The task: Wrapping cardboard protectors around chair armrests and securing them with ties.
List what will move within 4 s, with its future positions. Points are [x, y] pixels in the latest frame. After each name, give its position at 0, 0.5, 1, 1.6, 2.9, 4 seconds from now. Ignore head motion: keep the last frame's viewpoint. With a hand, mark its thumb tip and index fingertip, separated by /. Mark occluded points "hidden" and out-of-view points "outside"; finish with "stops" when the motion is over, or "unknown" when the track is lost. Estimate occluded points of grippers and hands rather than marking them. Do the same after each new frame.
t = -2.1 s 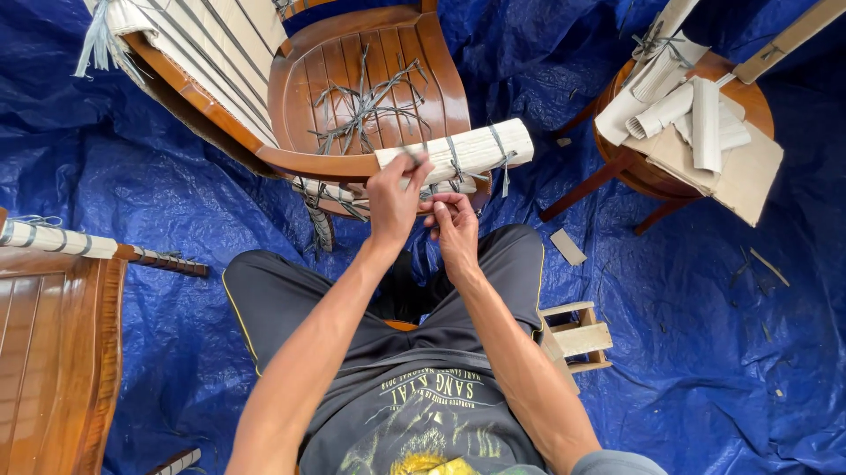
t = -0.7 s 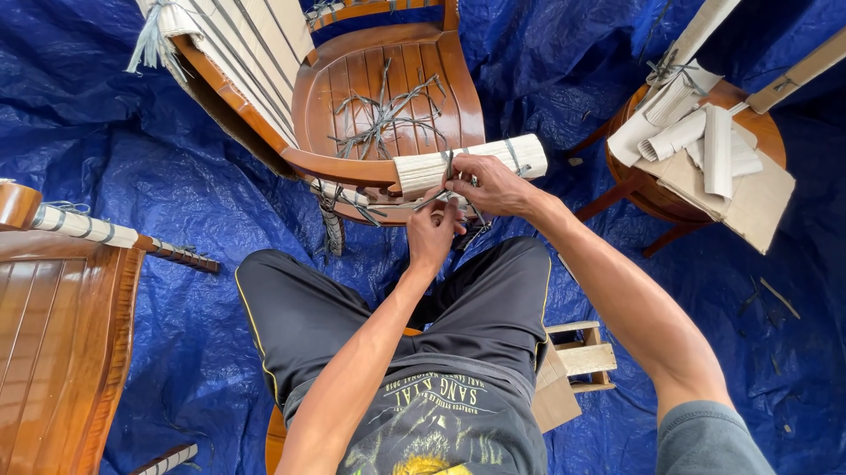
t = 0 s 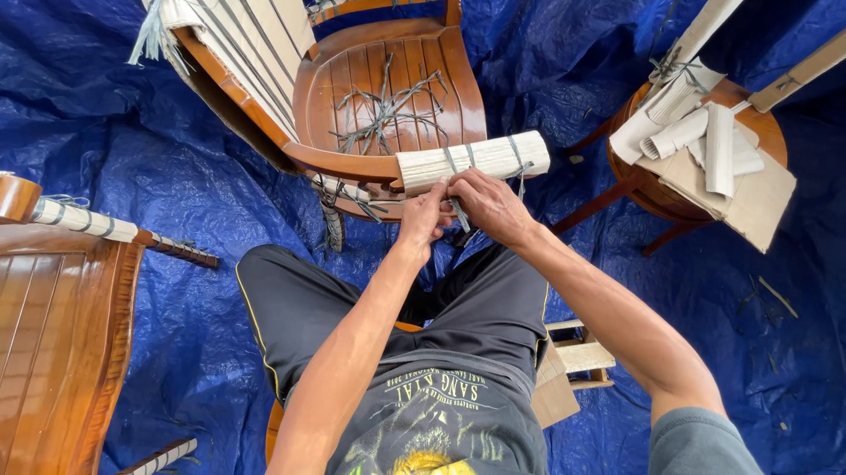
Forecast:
left hand: [443, 182]/[451, 200] [426, 199]/[430, 198] [430, 201]/[431, 203] [438, 204]/[443, 209] [446, 187]/[448, 173] [451, 186]/[446, 182]
right hand: [457, 204]/[455, 195] [461, 174]/[468, 172] [453, 162]/[460, 162] [454, 173]/[459, 170] [451, 183]/[453, 180] [458, 190]/[461, 185]

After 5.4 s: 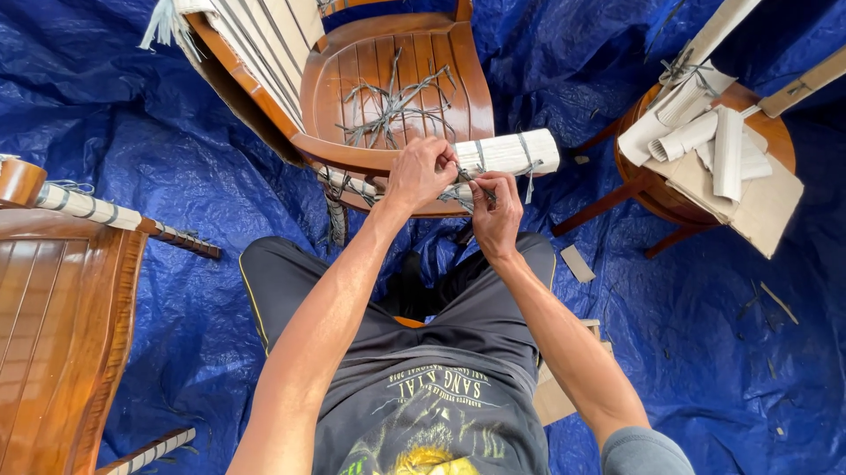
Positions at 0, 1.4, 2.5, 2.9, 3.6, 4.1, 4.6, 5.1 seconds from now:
bunch of grey plastic ties: [394, 106] [394, 106] [394, 106] [373, 97] [379, 124] [385, 125] [382, 116] [388, 122]
left hand: [452, 165]/[447, 166] [517, 292]/[536, 287] [368, 124]/[358, 127] [365, 126]/[356, 140] [368, 134]/[363, 143] stops
right hand: [469, 183]/[478, 183] [442, 272]/[447, 268] [460, 135]/[467, 140] [410, 130]/[415, 136] [394, 124]/[406, 126] [408, 127]/[413, 131] [406, 112]/[410, 114] [400, 108]/[408, 113]

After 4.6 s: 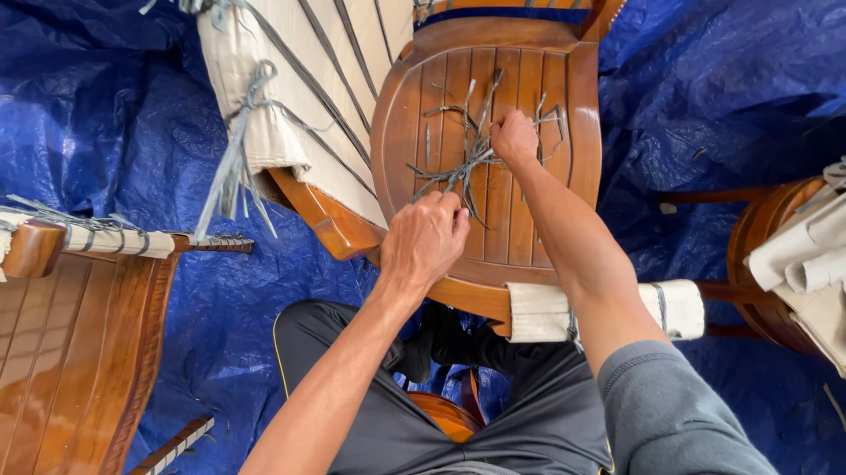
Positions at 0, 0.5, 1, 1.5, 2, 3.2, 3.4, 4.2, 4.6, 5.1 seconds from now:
grey plastic tie strip: hidden [491, 111] [527, 84] [642, 149] [738, 423] [547, 312] [556, 324] [655, 373] [647, 354] [641, 337]
bunch of grey plastic ties: [473, 158] [477, 161] [498, 166] [517, 197] [525, 216] [562, 262] stops
left hand: [463, 210]/[451, 214] [468, 210]/[456, 215] [466, 209]/[454, 215] [463, 222]/[453, 224] [462, 219]/[447, 221] [601, 274]/[560, 268] [609, 273]/[612, 268] [664, 349]/[654, 343] [680, 368]/[680, 362] [640, 327]/[663, 331]
right hand: [492, 126]/[496, 127] [485, 112]/[492, 119] [523, 85]/[529, 90] [709, 116]/[695, 121] [707, 427]/[697, 420] [562, 327]/[560, 333] [570, 343]/[564, 343] [684, 376]/[682, 362] [647, 336]/[644, 317] [647, 337]/[622, 332]

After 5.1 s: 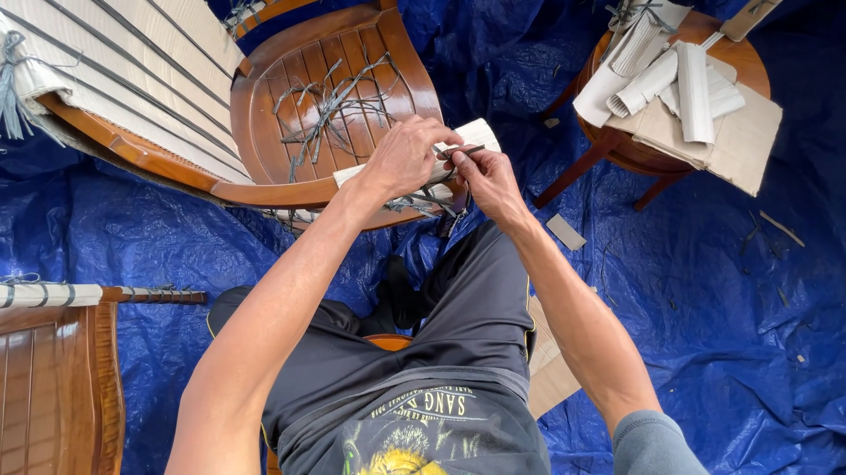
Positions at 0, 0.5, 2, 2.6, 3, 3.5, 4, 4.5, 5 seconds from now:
grey plastic tie strip: [449, 154] [448, 168] [447, 175] [435, 178] [440, 175] [435, 176] [437, 168] [440, 167] [445, 169]
left hand: [434, 142]/[456, 139] [446, 150]/[434, 159] [445, 182]/[443, 177] [435, 166]/[425, 164] [449, 179]/[439, 171] [435, 175]/[429, 168] [431, 164]/[443, 152] [437, 167]/[437, 143] [439, 159]/[451, 161]
right hand: [454, 153]/[446, 164] [452, 168]/[457, 162] [457, 178]/[456, 176] [441, 179]/[439, 175] [437, 171]/[437, 167] [440, 167]/[436, 170] [438, 172]/[440, 169] [439, 168]/[447, 162] [446, 169]/[455, 168]

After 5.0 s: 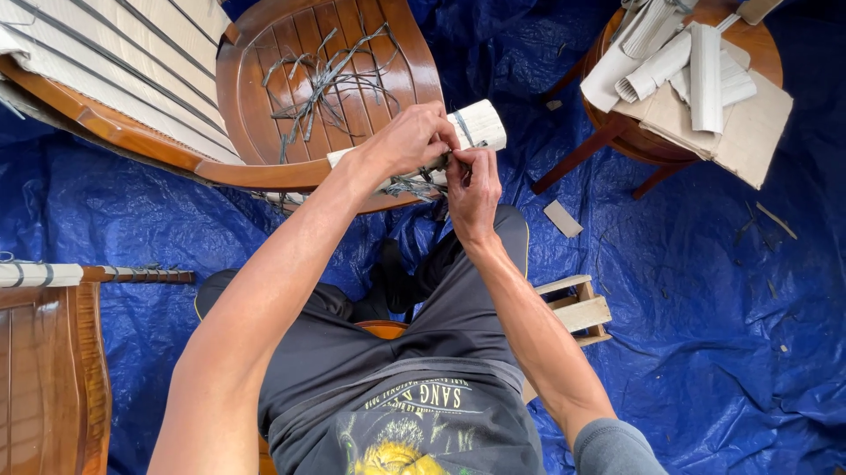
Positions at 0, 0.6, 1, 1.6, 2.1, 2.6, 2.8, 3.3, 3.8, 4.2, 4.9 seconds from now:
grey plastic tie strip: [451, 156] [453, 157] [455, 160] [451, 167] [449, 133] stops
bunch of grey plastic ties: [324, 82] [324, 82] [324, 82] [324, 82] [319, 66] [302, 52] [289, 57] [314, 86] [307, 68] [310, 74] [362, 78]
left hand: [444, 145]/[457, 148] [446, 153]/[451, 151] [441, 159]/[442, 152] [441, 142]/[444, 138] [297, 93]/[296, 83] [285, 88]/[285, 101] [279, 96]/[283, 111] [280, 114]/[278, 123] [263, 100]/[254, 87] [275, 90]/[260, 80] [213, 71]/[219, 80]
right hand: [451, 156]/[461, 155] [452, 158]/[461, 159] [454, 158]/[459, 159] [446, 175]/[452, 176] [465, 192]/[467, 199] [337, 55]/[337, 57] [347, 83]/[334, 79] [352, 97]/[339, 89] [323, 66]/[321, 58] [330, 71]/[326, 63] [383, 78]/[383, 70]

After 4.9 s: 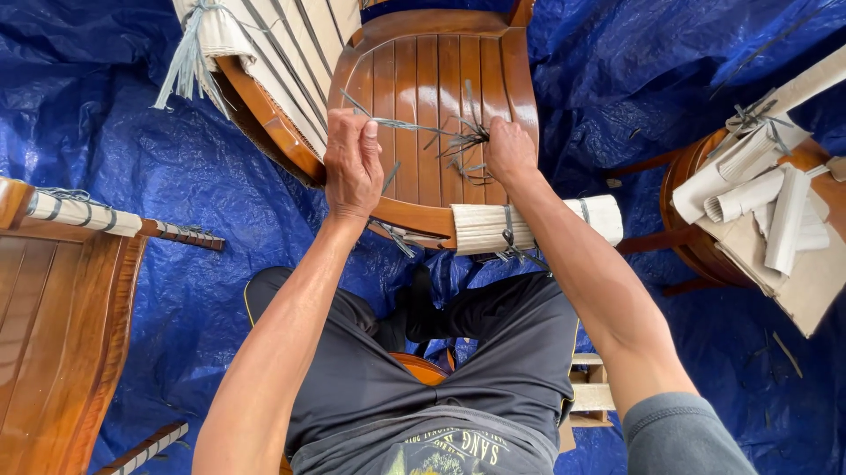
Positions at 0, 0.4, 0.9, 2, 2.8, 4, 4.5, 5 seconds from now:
bunch of grey plastic ties: [473, 137] [485, 154] [502, 137] stops
grey plastic tie strip: [390, 124] [382, 145] [393, 133] [426, 135] [384, 132] [431, 281] [431, 271] [440, 256]
left hand: [373, 122]/[371, 128] [363, 127]/[369, 130] [379, 126]/[376, 124] [397, 127]/[382, 92] [384, 125]/[378, 124] [467, 203]/[454, 196] [469, 212]/[459, 197] [462, 204]/[455, 197]
right hand: [491, 143]/[494, 135] [502, 154]/[506, 136] [404, 147]/[396, 141] [466, 96]/[464, 106] [788, 337]/[773, 336] [449, 228]/[448, 232] [450, 227]/[451, 230] [452, 234]/[453, 241]

